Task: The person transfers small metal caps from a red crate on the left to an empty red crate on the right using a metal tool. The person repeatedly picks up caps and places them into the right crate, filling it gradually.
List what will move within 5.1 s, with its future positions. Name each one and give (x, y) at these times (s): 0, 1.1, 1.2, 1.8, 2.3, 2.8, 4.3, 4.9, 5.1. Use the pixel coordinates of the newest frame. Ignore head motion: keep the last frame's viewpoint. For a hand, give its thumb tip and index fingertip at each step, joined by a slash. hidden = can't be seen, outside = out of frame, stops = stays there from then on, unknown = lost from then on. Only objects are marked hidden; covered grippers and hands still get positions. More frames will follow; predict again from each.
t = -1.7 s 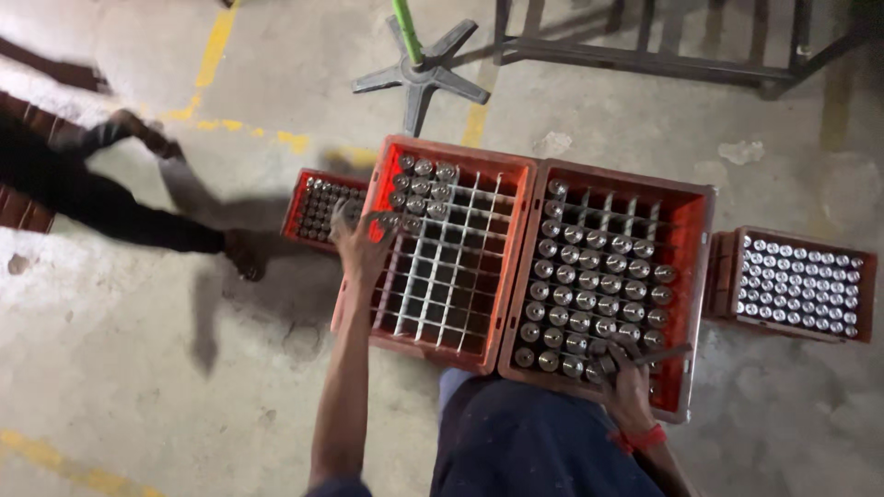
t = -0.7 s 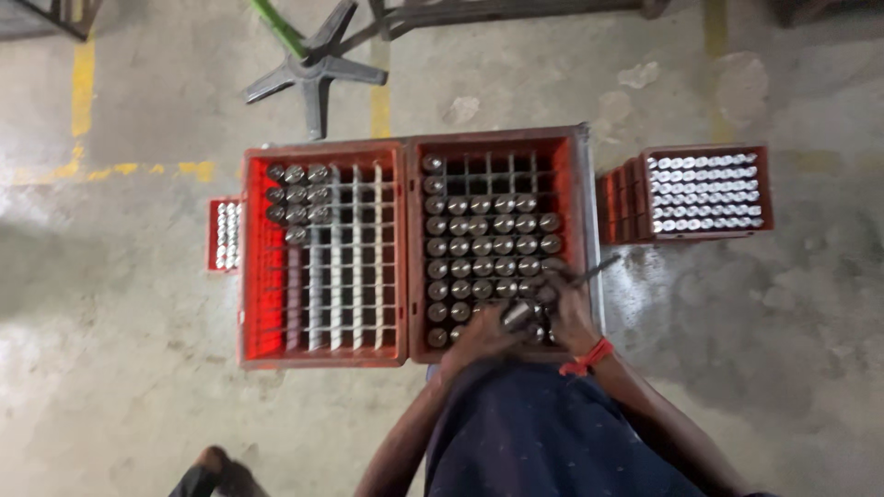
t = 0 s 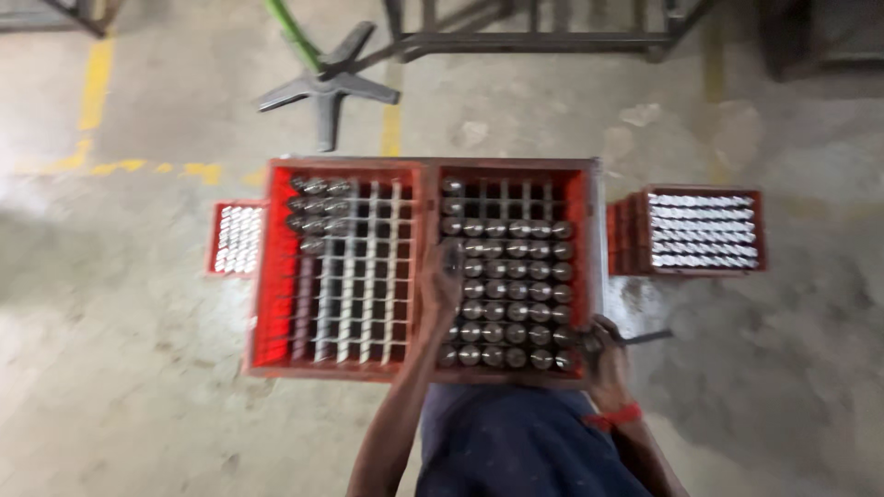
long-handled metal tool: (624, 340) (534, 303) (538, 304) (629, 303) (601, 333) (579, 337) (602, 319) (580, 336) (573, 338)
shiny metal cap: (312, 244) (471, 337) (494, 341) (475, 255) (473, 205) stops
shiny metal cap: (336, 225) (336, 225) (336, 225) (336, 225) (336, 225) (335, 224) (495, 207) stops
left hand: (461, 247)/(457, 237) (486, 348)/(479, 328) (500, 361)/(495, 340) (491, 257)/(474, 228) (420, 221)/(419, 205) (350, 229)/(332, 214) (492, 212)/(499, 184) (334, 212)/(312, 205) (325, 221)/(308, 213)
right hand: (595, 320)/(595, 309) (501, 302)/(496, 293) (502, 304)/(501, 296) (594, 289)/(593, 277) (566, 320)/(563, 308) (543, 351)/(544, 319) (573, 306)/(570, 293) (548, 347)/(547, 316) (536, 349)/(540, 320)

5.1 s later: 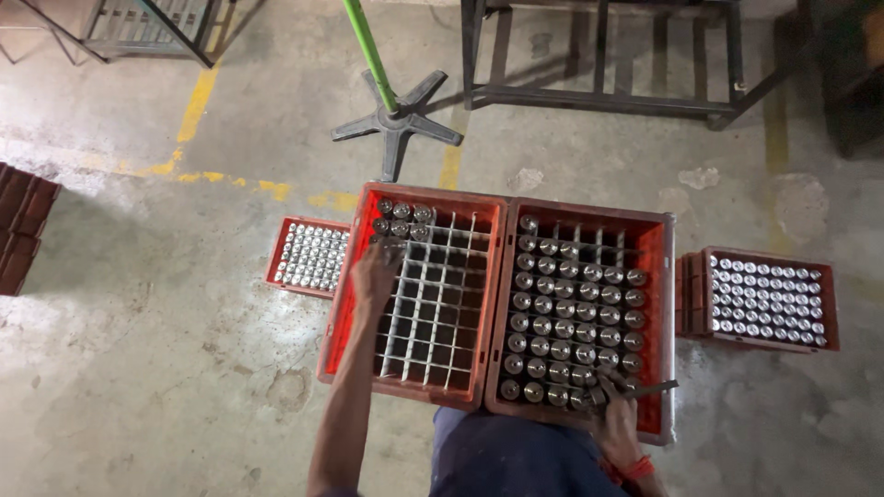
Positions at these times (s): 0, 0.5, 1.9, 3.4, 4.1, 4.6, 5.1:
long-handled metal tool: (633, 393) (598, 356) (654, 391) (662, 358) (675, 399) (648, 404) (604, 356)
shiny metal cap: (392, 253) (514, 358) (593, 256) stops
shiny metal cap: (376, 243) (376, 243) (376, 243) (566, 365) (615, 259) stops
shiny metal cap: (418, 232) (418, 232) (418, 232) (418, 232) (418, 232) (418, 236) (533, 379)
left hand: (404, 248)/(389, 238) (532, 375)/(517, 347) (417, 250)/(389, 235) (584, 378)/(573, 343) (490, 261)/(482, 231) (429, 241)/(413, 229) (541, 387)/(535, 363)
right hand: (592, 399)/(598, 370) (571, 376)/(555, 344) (612, 395)/(615, 366) (620, 354)/(621, 336) (639, 381)/(637, 367) (604, 416)/(611, 378) (570, 353)/(568, 344)

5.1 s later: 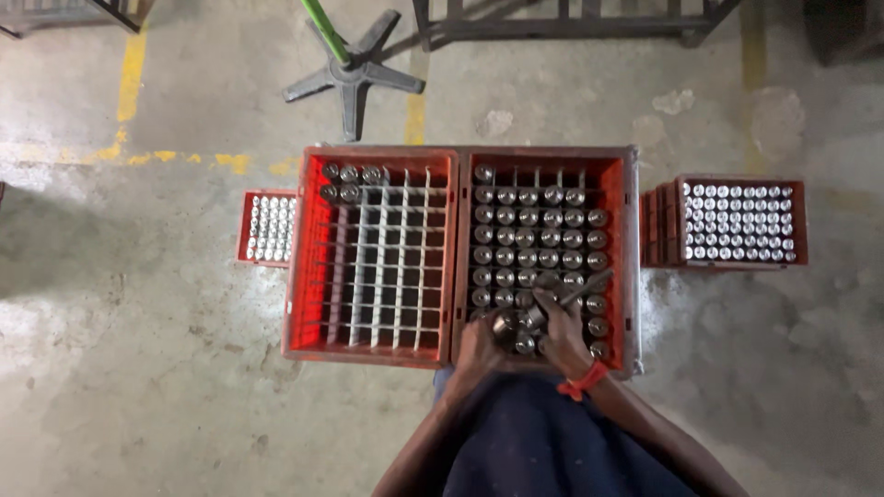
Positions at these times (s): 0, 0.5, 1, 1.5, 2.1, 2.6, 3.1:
long-handled metal tool: (572, 295) (600, 297) (656, 319) (640, 337) (594, 320) (571, 311) (666, 300)
shiny metal cap: (504, 326) (542, 327) (589, 201) (597, 197) stops
shiny metal cap: (351, 193) (351, 193) (351, 193) (351, 194) (400, 259) (529, 344) (503, 218)
left hand: (513, 332)/(507, 309) (548, 337)/(543, 311) (593, 202)/(600, 177) (368, 201)/(344, 176) (423, 262)/(411, 254) (538, 356)/(527, 342) (513, 220)/(494, 202)
right hand: (538, 297)/(536, 287) (569, 292)/(565, 280) (628, 300)/(626, 289) (598, 339)/(600, 314) (562, 317)/(561, 307) (531, 312)/(530, 302) (634, 281)/(630, 272)

